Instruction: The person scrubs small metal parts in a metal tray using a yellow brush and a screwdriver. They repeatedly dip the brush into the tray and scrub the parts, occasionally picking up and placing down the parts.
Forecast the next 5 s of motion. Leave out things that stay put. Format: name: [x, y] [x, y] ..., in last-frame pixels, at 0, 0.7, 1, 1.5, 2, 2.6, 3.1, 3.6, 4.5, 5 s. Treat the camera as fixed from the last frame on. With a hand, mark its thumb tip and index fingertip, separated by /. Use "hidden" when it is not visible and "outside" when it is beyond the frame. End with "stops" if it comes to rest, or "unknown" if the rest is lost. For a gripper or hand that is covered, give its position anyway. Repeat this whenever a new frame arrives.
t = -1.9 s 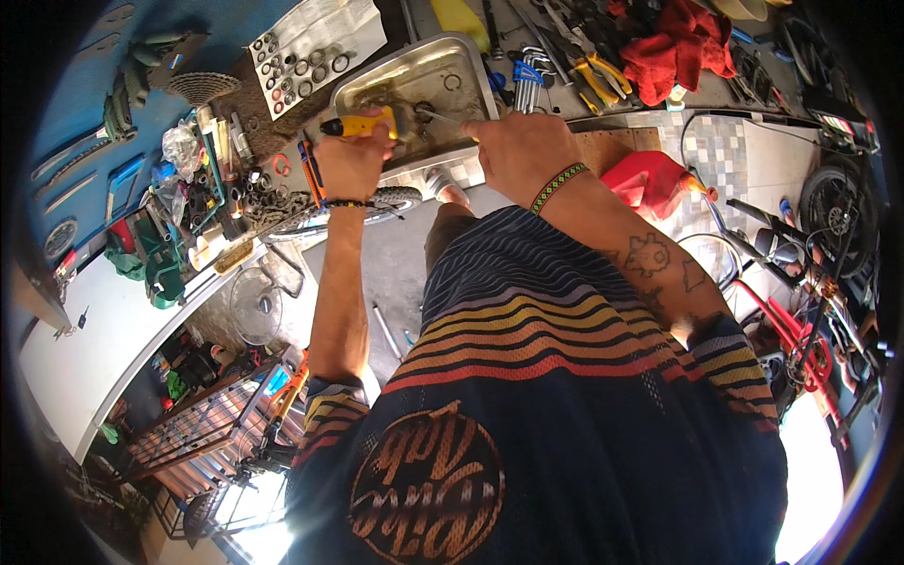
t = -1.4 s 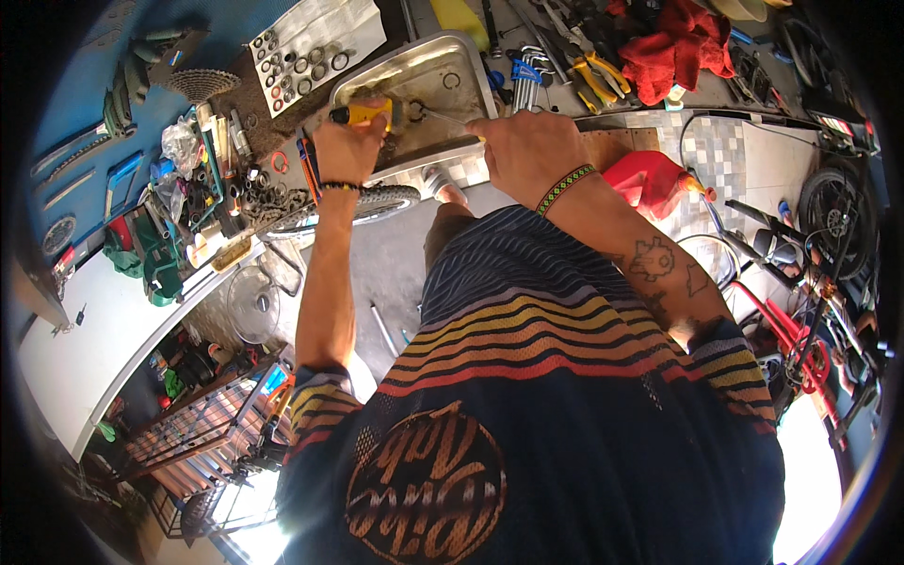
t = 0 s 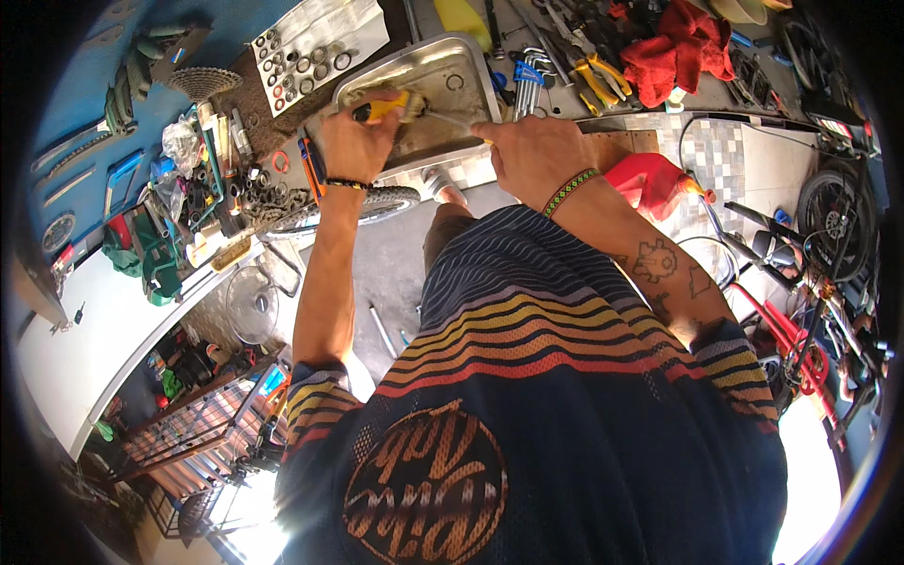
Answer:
yellow-handled brush: [387, 107] [364, 126] [331, 129] [390, 101] [390, 102] [413, 116] [403, 120] [405, 130] [383, 104] [387, 109]
yellow and black screwdriver: [469, 129] [460, 126] [447, 120] [468, 129] [469, 132] [466, 132] [464, 131] [462, 131] [466, 126] [472, 125]
left hand: [396, 112]/[394, 99] [361, 122]/[365, 114] [342, 123]/[340, 115] [404, 103]/[403, 90] [397, 104]/[398, 92] [413, 113]/[414, 96] [413, 124]/[413, 100] [406, 130]/[405, 109] [393, 110]/[390, 97] [400, 106]/[395, 104]
right hand: [495, 148]/[480, 130] [479, 146]/[467, 128] [464, 142]/[453, 123] [487, 164]/[486, 144] [490, 164]/[489, 153] [489, 159]/[489, 160] [486, 163]/[486, 160] [485, 161]/[479, 149] [483, 152]/[470, 130] [492, 152]/[493, 141]

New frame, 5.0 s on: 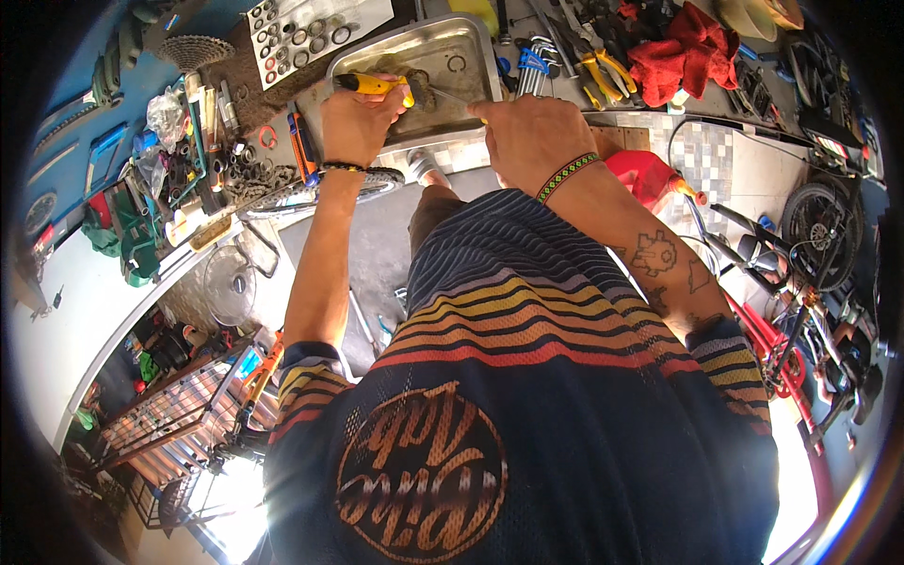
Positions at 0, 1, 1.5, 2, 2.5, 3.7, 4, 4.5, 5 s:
yellow-handled brush: [384, 88] [388, 83] [380, 72] [358, 86] [342, 99] [339, 95] [372, 87] [331, 104] [317, 115]
yellow and black screwdriver: [473, 109] [467, 109] [441, 97] [468, 104] [453, 103] [464, 107] [465, 97] [459, 101] [429, 86]
metal bearing ring: [421, 82] [417, 82] [413, 82] [411, 83] [406, 87] [400, 78] [399, 75] [392, 73] [358, 52]
left hand: [398, 86]/[392, 83] [401, 86]/[390, 84] [397, 79]/[384, 69] [375, 81]/[367, 75] [359, 90]/[357, 88] [348, 89]/[347, 84] [376, 93]/[367, 76] [339, 98]/[338, 87] [324, 111]/[323, 97]
right hand: [492, 138]/[493, 127] [490, 144]/[481, 128] [464, 130]/[468, 132] [489, 132]/[485, 118] [466, 125]/[458, 107] [485, 129]/[470, 110] [488, 135]/[473, 107] [483, 126]/[464, 98] [450, 112]/[434, 82]

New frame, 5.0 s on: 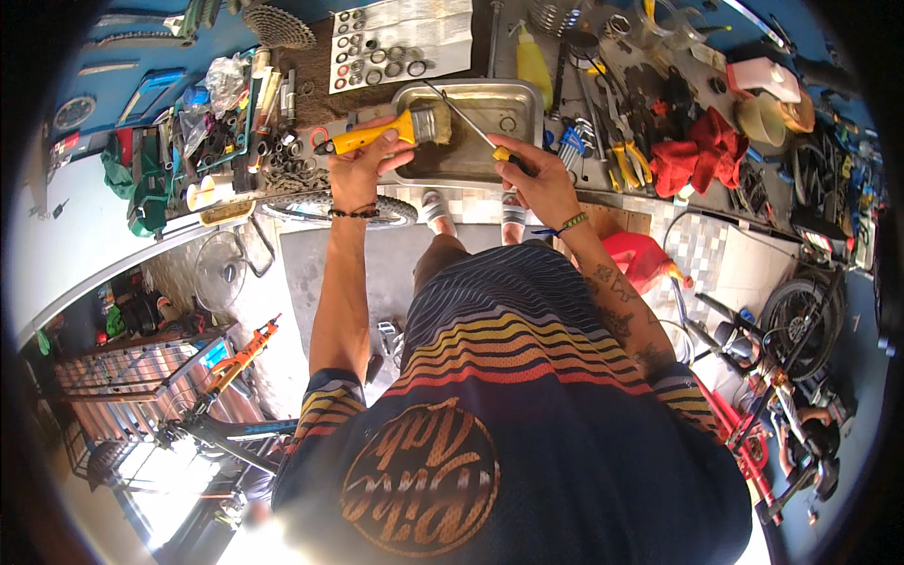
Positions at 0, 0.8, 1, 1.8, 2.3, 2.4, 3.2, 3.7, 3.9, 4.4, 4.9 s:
yellow-handled brush: [381, 133] [383, 177] [381, 178] [427, 163] [415, 179] [413, 180] [419, 178] [417, 147] [421, 129] [458, 114] [429, 121]
yellow and black screwdriver: [486, 138] [451, 64] [449, 60] [362, 132] [356, 146] [357, 146] [402, 131] [524, 177] [515, 177] [507, 184] [511, 174]
metal bearing ring: [432, 89] [417, 50] stops
small dark metal ring: hidden hidden hidden hidden [315, 146] [313, 143] [342, 100] [473, 131] [472, 129] [484, 142] [484, 128]
left hand: [391, 132]/[390, 118] [387, 178]/[387, 165] [387, 178]/[387, 164] [432, 167]/[440, 156] [423, 190]/[432, 175] [420, 193]/[430, 174] [413, 194]/[427, 172] [426, 151]/[426, 140] [433, 129]/[433, 124] [461, 115]/[463, 106] [443, 125]/[443, 115]
right hand: [498, 166]/[490, 136] [458, 80]/[455, 61] [461, 76]/[456, 57] [375, 141]/[375, 122] [368, 159]/[372, 140] [367, 158]/[371, 138] [422, 161]/[422, 138] [535, 208]/[544, 184] [523, 203]/[531, 176] [511, 217]/[520, 190] [516, 198]/[518, 182]

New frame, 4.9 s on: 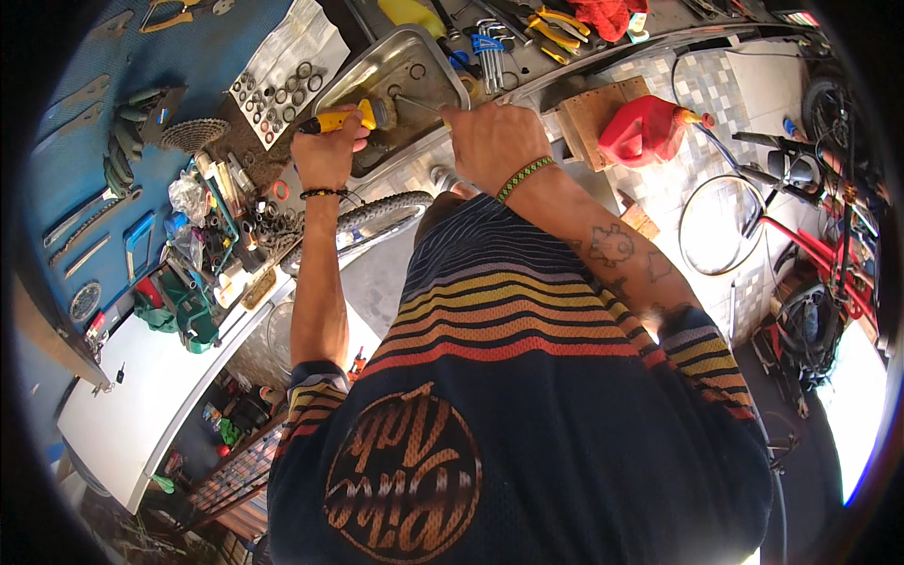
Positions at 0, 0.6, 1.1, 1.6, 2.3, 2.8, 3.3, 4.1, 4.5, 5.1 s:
yellow-handled brush: [349, 119] [357, 121] [354, 112] [343, 127] [344, 134] [360, 124] [365, 121] [375, 113] [377, 112] [360, 117]
yellow and black screwdriver: [442, 114] [447, 105] [453, 117] [447, 111] [441, 118] [452, 121] [450, 97] [450, 115] stops
left hand: [362, 113]/[358, 105] [370, 116]/[370, 109] [361, 110]/[358, 101] [346, 123]/[348, 117] [348, 128]/[351, 124] [365, 126]/[364, 115] [372, 117]/[370, 108] [380, 113]/[375, 99] [375, 112]/[370, 102] [373, 117]/[373, 108]
right hand: [461, 134]/[455, 118] [469, 128]/[461, 111] [477, 144]/[474, 126] [468, 131]/[461, 115] [462, 133]/[455, 120] [474, 139]/[464, 119] [474, 120]/[470, 109] [477, 134]/[472, 124] [477, 132]/[470, 124] [467, 131]/[457, 116]

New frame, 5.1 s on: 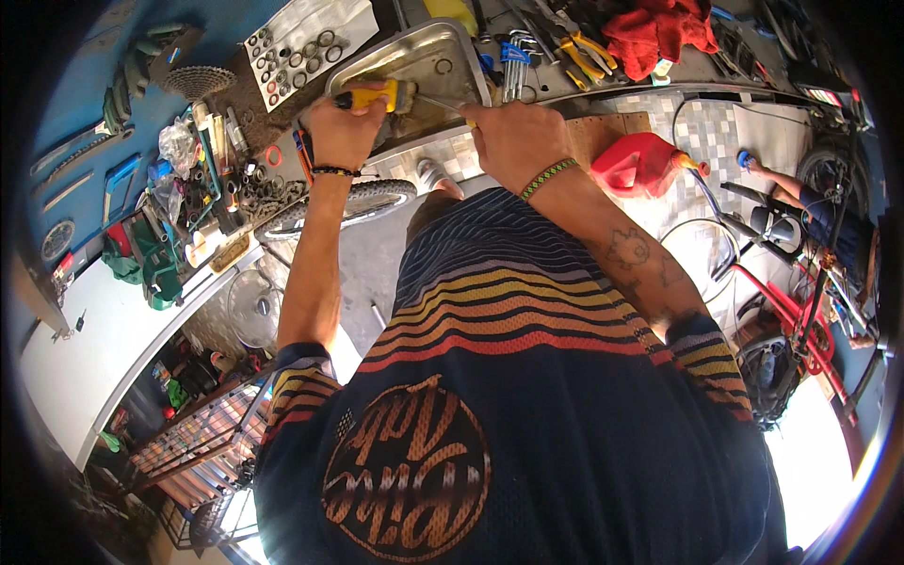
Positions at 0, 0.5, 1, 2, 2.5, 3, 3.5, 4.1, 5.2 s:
yellow-handled brush: [374, 97] [375, 103] [384, 86] [353, 102] [362, 101] [354, 103] [349, 106] [346, 146] [379, 136]
yellow and black screwdriver: [462, 112] [463, 98] [467, 112] [458, 107] [459, 103] [459, 102] [467, 108] [420, 57] [341, 99]
small dark metal ring: [415, 83] [415, 78] [405, 87] [399, 86] [396, 87] [393, 87] [397, 84] [351, 37] hidden
left hand: [388, 100]/[389, 91] [390, 102]/[390, 95] [391, 91]/[392, 80] [360, 100]/[361, 91] [371, 100]/[372, 93] [361, 101]/[362, 94] [360, 103]/[359, 93] [354, 145]/[351, 130] [384, 142]/[387, 127]
right hand: [480, 134]/[472, 118] [483, 125]/[471, 107] [490, 130]/[479, 111] [480, 128]/[472, 106] [484, 123]/[475, 102] [484, 120]/[471, 98] [485, 126]/[475, 102] [440, 70]/[431, 48] [353, 102]/[361, 84]

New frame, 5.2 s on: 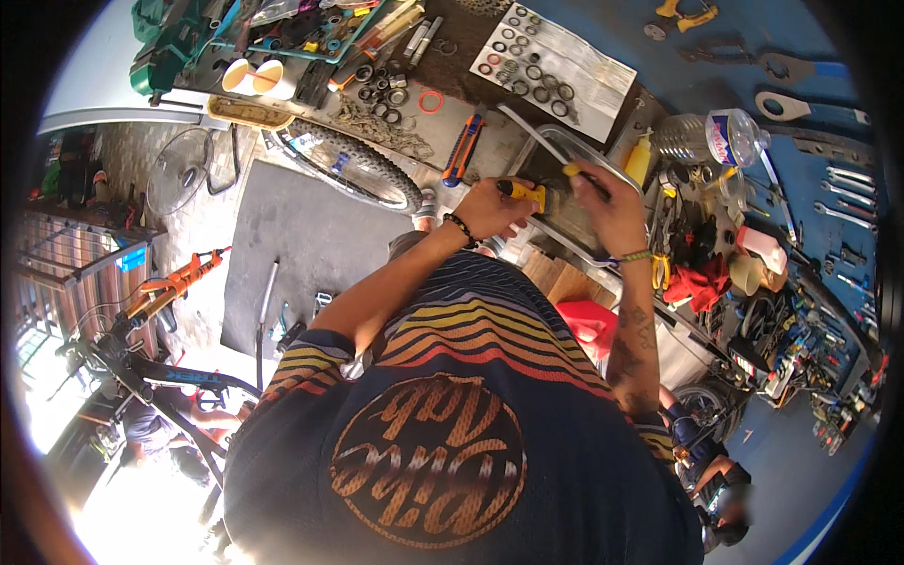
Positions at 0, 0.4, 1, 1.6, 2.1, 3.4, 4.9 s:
yellow-handled brush: [525, 194] [499, 192] [486, 188] [515, 185] [549, 164] [555, 163] [549, 168]
yellow and black screwdriver: [561, 160] [482, 149] [463, 140] [593, 222] [595, 245] [596, 245] [602, 249]
small dark metal ring: [397, 97] [397, 97] [396, 99] [560, 154] [587, 197] [602, 203] [601, 208]
left hand: [533, 206]/[532, 191] [505, 202]/[501, 192] [496, 199]/[498, 193] [519, 185]/[514, 173] [560, 174]/[556, 167] [558, 161]/[558, 153] [556, 176]/[557, 170]
right hand: [576, 180]/[578, 166] [496, 164]/[502, 150] [478, 155]/[476, 141] [601, 245]/[599, 228] [597, 264]/[605, 251] [595, 265]/[597, 260] [604, 269]/[611, 254]

